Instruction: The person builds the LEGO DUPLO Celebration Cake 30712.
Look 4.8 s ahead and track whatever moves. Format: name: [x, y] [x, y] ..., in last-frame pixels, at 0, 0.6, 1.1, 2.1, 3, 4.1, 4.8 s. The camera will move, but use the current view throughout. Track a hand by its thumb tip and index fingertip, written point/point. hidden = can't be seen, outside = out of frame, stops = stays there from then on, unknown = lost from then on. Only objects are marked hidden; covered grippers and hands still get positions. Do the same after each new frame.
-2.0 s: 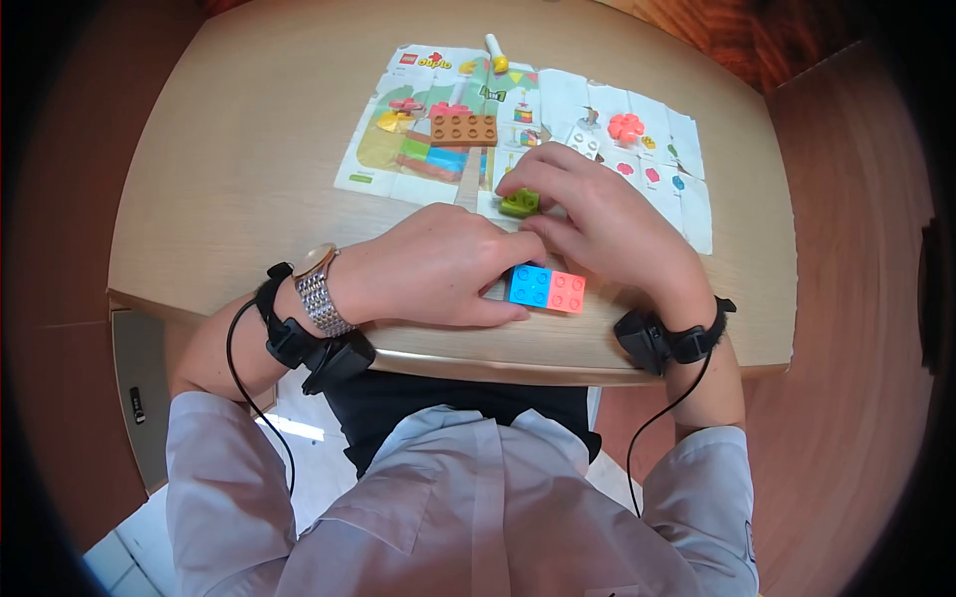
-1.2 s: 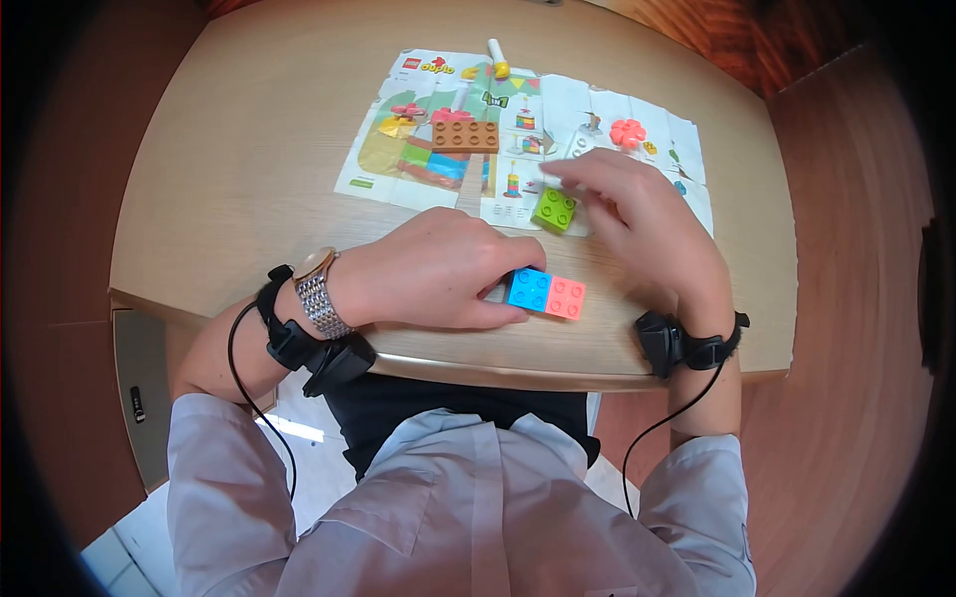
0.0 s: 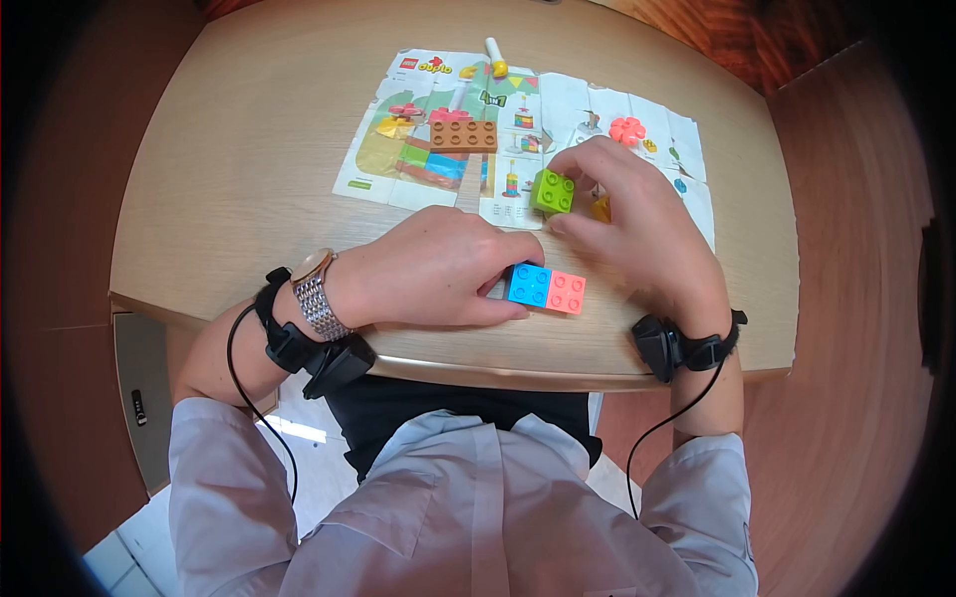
blue and coral brick base: [547, 288] [546, 273] [544, 260] [528, 261] [551, 261] stops
lime green square brick: [553, 193] [546, 195] [548, 199] [532, 240] [530, 248] stops
yellow square brick: [602, 207] [602, 207] [602, 207] [602, 207] [602, 207] [598, 247] [604, 217]
right hand: [561, 220]/[552, 169] [553, 206]/[565, 186] [550, 213]/[564, 181] [543, 276]/[538, 219] [602, 189]/[614, 159] [606, 237]/[583, 206] [605, 226]/[600, 205]

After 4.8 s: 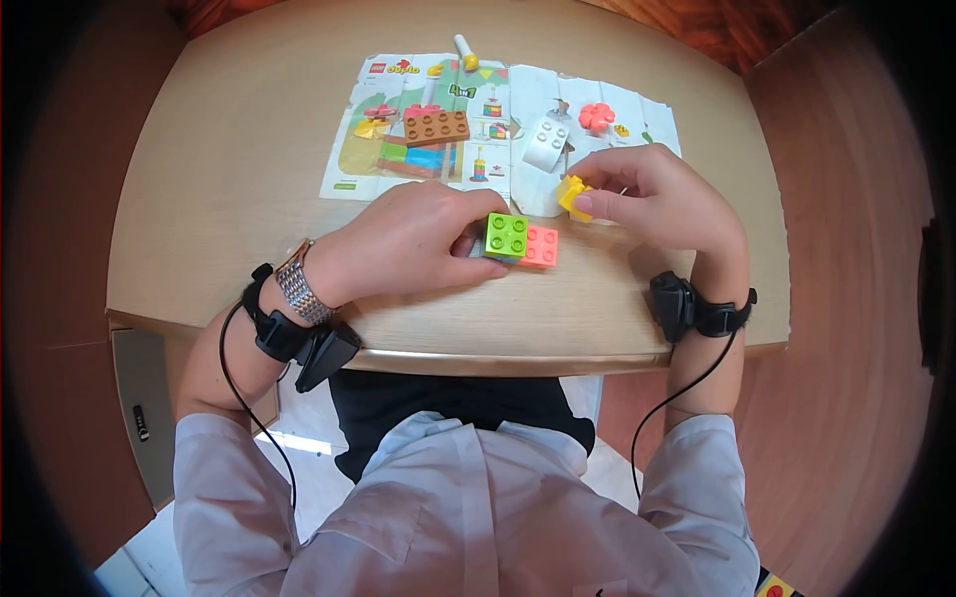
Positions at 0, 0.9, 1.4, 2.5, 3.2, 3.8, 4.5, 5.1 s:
yellow square brick: [575, 197] [579, 193] [555, 197] [548, 185] [540, 212] [555, 219] [547, 243] [545, 239]
right hand: [576, 205]/[572, 186] [556, 179]/[583, 181] [580, 214]/[555, 176] [556, 205]/[543, 167] [550, 235]/[532, 203] [567, 246]/[563, 213] [564, 256]/[567, 230] [559, 349]/[531, 304]

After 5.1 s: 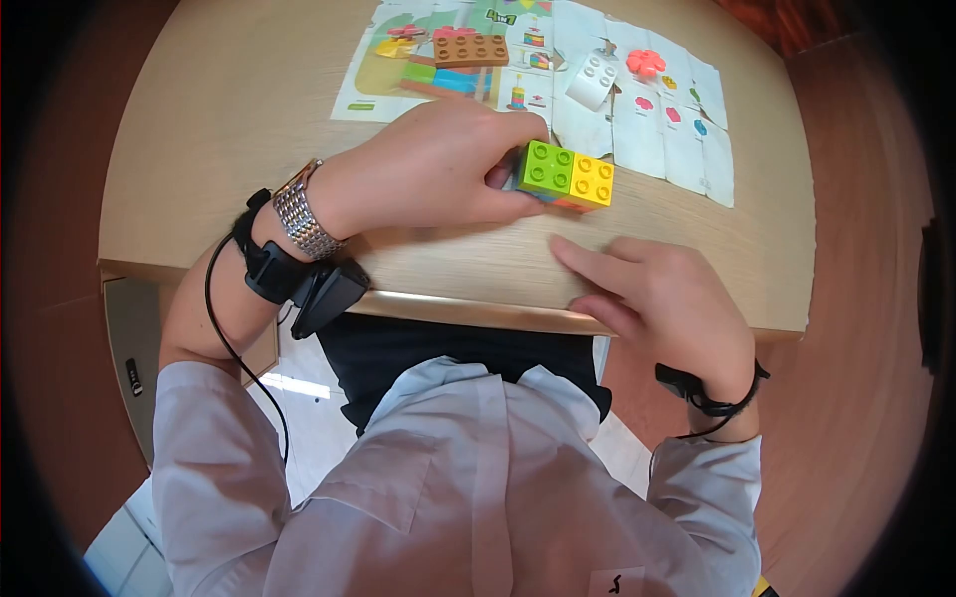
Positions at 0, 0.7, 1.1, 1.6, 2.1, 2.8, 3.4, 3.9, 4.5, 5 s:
right hand: [593, 306]/[568, 253] [603, 190]/[599, 152] [585, 198]/[566, 164] [586, 196]/[564, 162] [583, 192]/[562, 163] [608, 136]/[600, 113] [566, 103]/[605, 55] [571, 97]/[584, 49] [562, 109]/[564, 61] [616, 68]/[620, 40]

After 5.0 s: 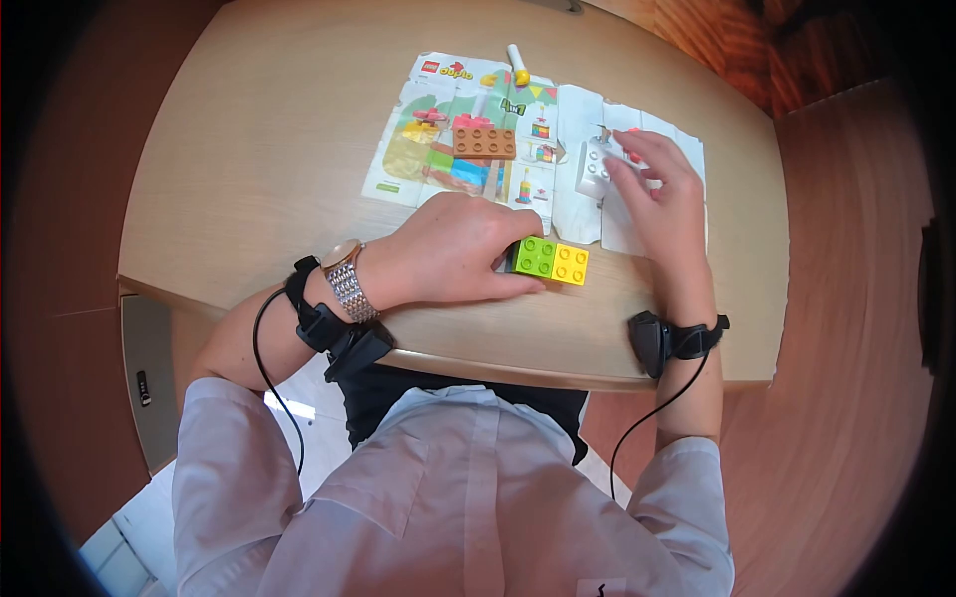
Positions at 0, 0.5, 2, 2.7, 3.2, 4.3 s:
brown 2x4 plate: [484, 143] [484, 143] [554, 259] stops
right hand: [606, 166]/[613, 137] [552, 172]/[546, 135] [561, 284]/[567, 239] [558, 285]/[563, 241] [554, 289]/[566, 242] [554, 295]/[565, 246]

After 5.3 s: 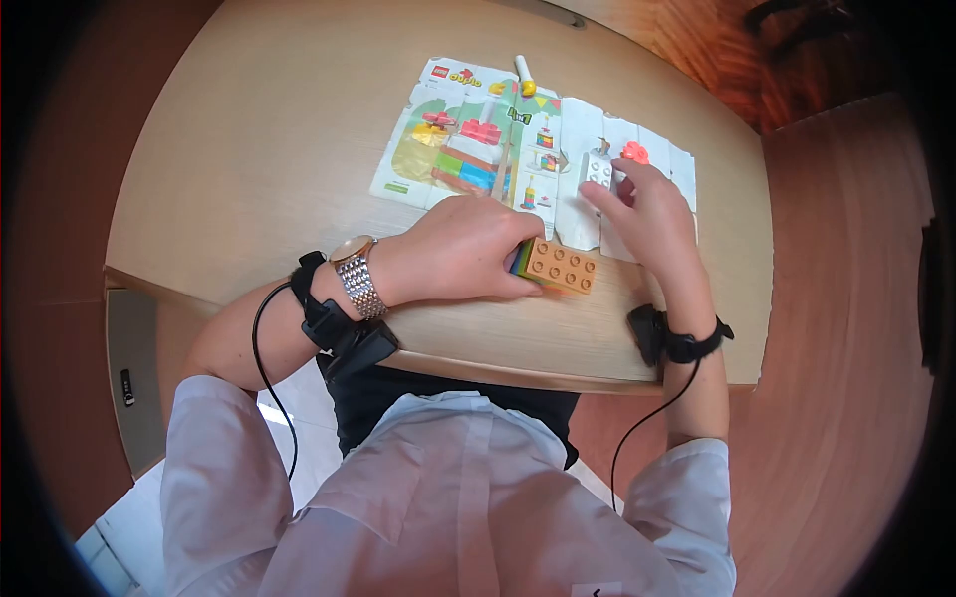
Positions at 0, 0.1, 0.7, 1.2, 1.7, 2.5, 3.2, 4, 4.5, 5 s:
brown 2x4 plate: [562, 266] [560, 267] [545, 276] hidden hidden hidden hidden hidden hidden hidden
white curved brick: [596, 176] [590, 175] [564, 257] [558, 262] [564, 264] [566, 264] [558, 261] stops
coral flower piece: [633, 154] [633, 154] hidden hidden [634, 156] [627, 200] [595, 258] [588, 258] stops
right hand: [586, 191]/[616, 177] [583, 193]/[611, 179] [583, 285]/[586, 241] [579, 291]/[582, 245] [631, 172]/[645, 150] [622, 220]/[629, 181] [593, 286]/[598, 235] [589, 287]/[595, 243] [582, 285]/[589, 248] [635, 192]/[624, 169]

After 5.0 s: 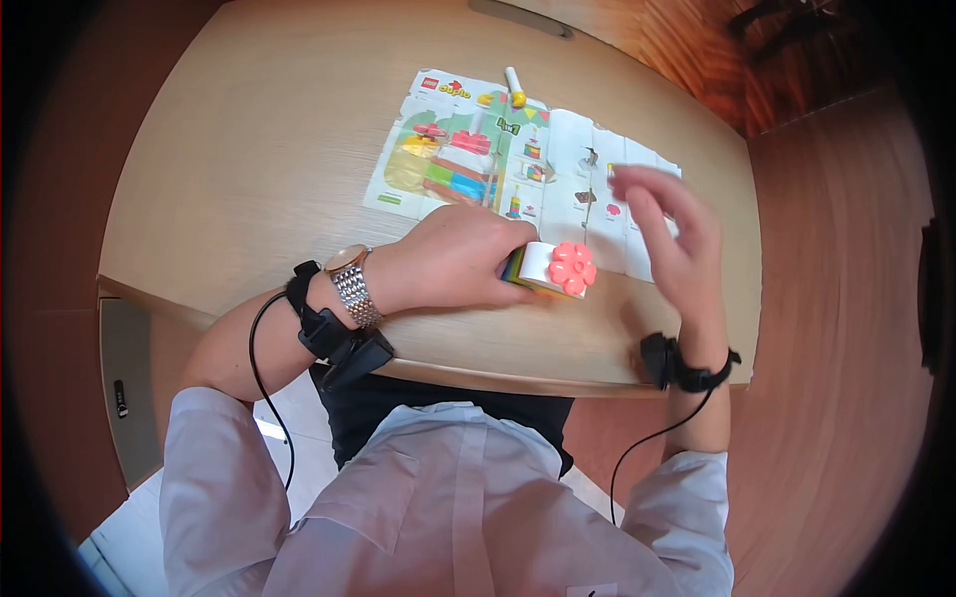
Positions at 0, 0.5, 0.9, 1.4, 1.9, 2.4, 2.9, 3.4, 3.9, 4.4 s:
white curved brick: [542, 266] [547, 268] [549, 267] [535, 266] [531, 265] [527, 265] [528, 266] [529, 267] [532, 264] [513, 239]
coral flower piece: [571, 267] [577, 272] [578, 272] [565, 269] [562, 271] [550, 271] [560, 273] [560, 273] [562, 270] [539, 241]
white candle with yellow flame: [514, 87] [515, 94] [545, 77] [633, 227] [614, 255] [613, 264] [587, 267] [588, 267] [592, 264] [557, 220]
left hand: [529, 299]/[513, 257] [538, 302]/[513, 257] [537, 303]/[512, 261] [530, 301]/[516, 260] [527, 299]/[523, 254] [529, 300]/[514, 259] [531, 300]/[515, 257] [529, 300]/[516, 258] [530, 299]/[518, 256] [514, 282]/[506, 244]
right hand: [622, 199]/[611, 177] [538, 90]/[516, 76] [540, 109]/[538, 85] [600, 235]/[626, 190] [592, 254]/[603, 235] [584, 270]/[597, 245] [573, 291]/[588, 221] [596, 293]/[597, 194] [574, 198]/[576, 196] [571, 200]/[575, 199]

